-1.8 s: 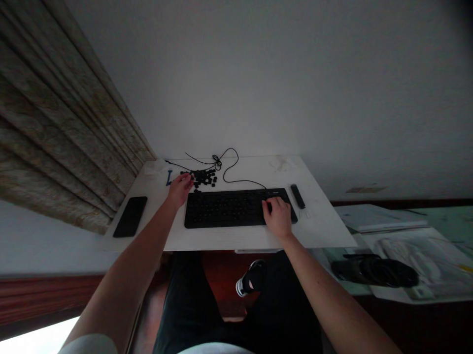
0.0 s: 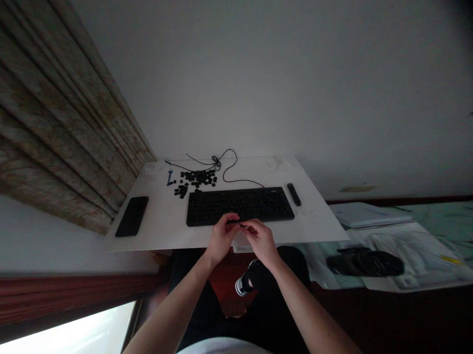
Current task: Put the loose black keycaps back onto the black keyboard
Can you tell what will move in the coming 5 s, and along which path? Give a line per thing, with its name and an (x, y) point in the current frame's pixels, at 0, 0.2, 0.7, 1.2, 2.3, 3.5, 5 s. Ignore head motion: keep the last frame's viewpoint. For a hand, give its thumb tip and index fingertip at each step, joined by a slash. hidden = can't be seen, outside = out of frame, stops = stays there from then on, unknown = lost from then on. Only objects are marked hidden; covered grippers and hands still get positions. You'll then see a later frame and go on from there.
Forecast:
small black keycap: (240, 222) (242, 221) (257, 206) (246, 193) (253, 210) (257, 211) (245, 195)
left hand: (240, 227)/(238, 217) (233, 224)/(234, 217) (190, 211)/(192, 206) (192, 211)/(193, 206) (196, 213)/(198, 206) stops
right hand: (241, 228)/(240, 227) (246, 223)/(243, 221) (255, 203)/(256, 203) (245, 194)/(245, 194) (255, 212)/(252, 208) (259, 214)/(254, 209) (243, 197)/(243, 197)

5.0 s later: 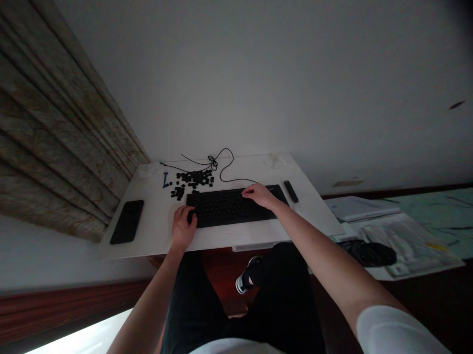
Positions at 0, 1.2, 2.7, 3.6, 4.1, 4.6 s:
slim black prying tool: (291, 192) (291, 192) (291, 192) (291, 170) (254, 175) (256, 176)
left hand: (193, 216)/(195, 209) (192, 213)/(194, 209) (185, 197)/(197, 191) (244, 207)/(242, 198) stops
right hand: (242, 196)/(242, 197) (241, 196)/(242, 196) (257, 201)/(252, 198) (286, 175)/(287, 179) (248, 177)/(250, 180) (245, 185)/(251, 182)

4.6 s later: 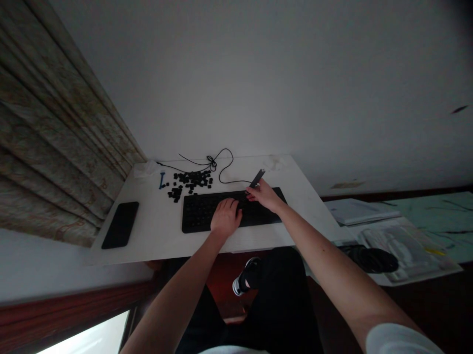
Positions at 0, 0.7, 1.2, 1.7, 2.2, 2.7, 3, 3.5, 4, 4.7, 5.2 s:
slim black prying tool: (256, 179) (256, 180) (253, 180) (247, 182) (247, 182) (258, 183) (252, 183) (244, 182) (245, 182) (254, 181) (298, 175)
left hand: (240, 211)/(240, 204) (239, 212)/(239, 204) (239, 211)/(239, 205) (240, 209)/(238, 199) (241, 201)/(241, 199) (241, 196)/(245, 195) (239, 197)/(240, 196) (240, 199)/(240, 199) stops
right hand: (245, 189)/(251, 185) (247, 188)/(249, 183) (244, 189)/(248, 191) (241, 191)/(245, 193) (242, 192)/(245, 195) (245, 192)/(247, 196) (242, 191)/(245, 195) (240, 192)/(242, 195) (241, 192)/(241, 195) (240, 191)/(241, 193) (287, 181)/(289, 189)

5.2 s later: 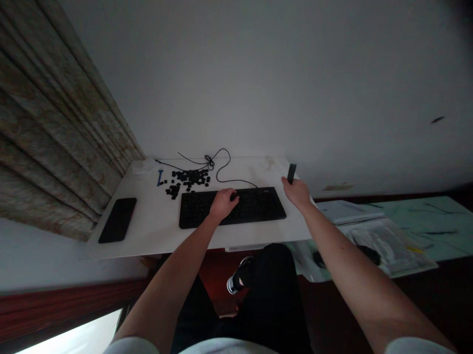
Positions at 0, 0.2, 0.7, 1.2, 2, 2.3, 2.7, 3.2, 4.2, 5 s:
slim black prying tool: (291, 175) (290, 192) (286, 196) stops
small black keycap: (234, 196) (234, 196) (238, 202) (244, 208) (246, 205) (247, 207) (248, 207) (241, 197) (239, 196) hidden
left hand: (237, 198)/(237, 195) (236, 199)/(237, 195) (239, 205)/(240, 200) (243, 212)/(246, 204) (247, 209)/(247, 204) (248, 210)/(247, 205) (243, 209)/(246, 200) (237, 206)/(235, 201) (235, 206)/(235, 201) (238, 206)/(239, 199)
right hand: (281, 180)/(283, 188) (285, 195)/(291, 200) (257, 197)/(254, 196) (245, 208)/(241, 209) (253, 206)/(247, 208) (250, 209)/(245, 207) (246, 208)/(246, 206) (240, 198)/(240, 198) (239, 199)/(240, 198) (284, 196)/(282, 197)

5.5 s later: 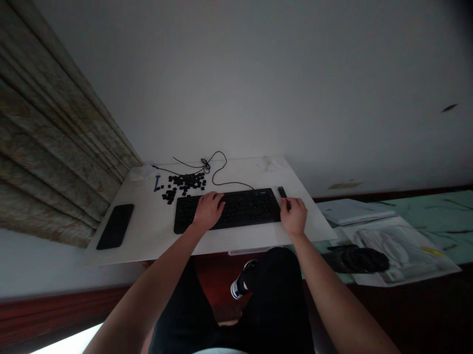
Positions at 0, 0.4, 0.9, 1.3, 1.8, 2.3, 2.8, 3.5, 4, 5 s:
small black keycap: hidden hidden (205, 179) (204, 190) (216, 223) (225, 228) (235, 205) (221, 199) (220, 199) hidden
left hand: (221, 202)/(222, 195) (203, 189)/(204, 185) (204, 185)/(208, 186) (207, 191)/(205, 190) (217, 226)/(215, 223) (223, 233)/(226, 231) (206, 218)/(206, 211) stops
right hand: (284, 200)/(282, 201) (284, 200)/(282, 200) (285, 200)/(282, 201) (284, 200)/(283, 201) (232, 221)/(231, 218) (224, 231)/(224, 230) (232, 205)/(233, 206) (220, 203)/(220, 203) (219, 202)/(220, 202) (228, 195)/(229, 194)

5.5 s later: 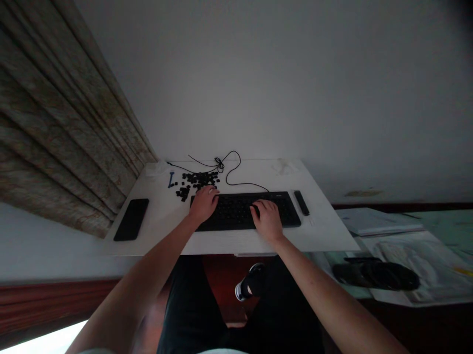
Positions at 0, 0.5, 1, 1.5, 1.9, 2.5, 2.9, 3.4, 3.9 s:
small black keycap: hidden (219, 181) (252, 208) (250, 210) (259, 206) (267, 204) (264, 205) (263, 208) (268, 217)
left hand: (217, 199)/(219, 194) (218, 188)/(220, 190) (250, 209)/(248, 207) (248, 218)/(247, 211) (218, 217)/(225, 215) (214, 217)/(216, 214) stops
right hand: (252, 208)/(252, 206) (254, 208)/(253, 207) (252, 213)/(253, 206) (254, 212)/(249, 210) (260, 209)/(255, 206) (269, 206)/(267, 201) (263, 207)/(266, 203) (263, 213)/(264, 208) (269, 218)/(271, 216)

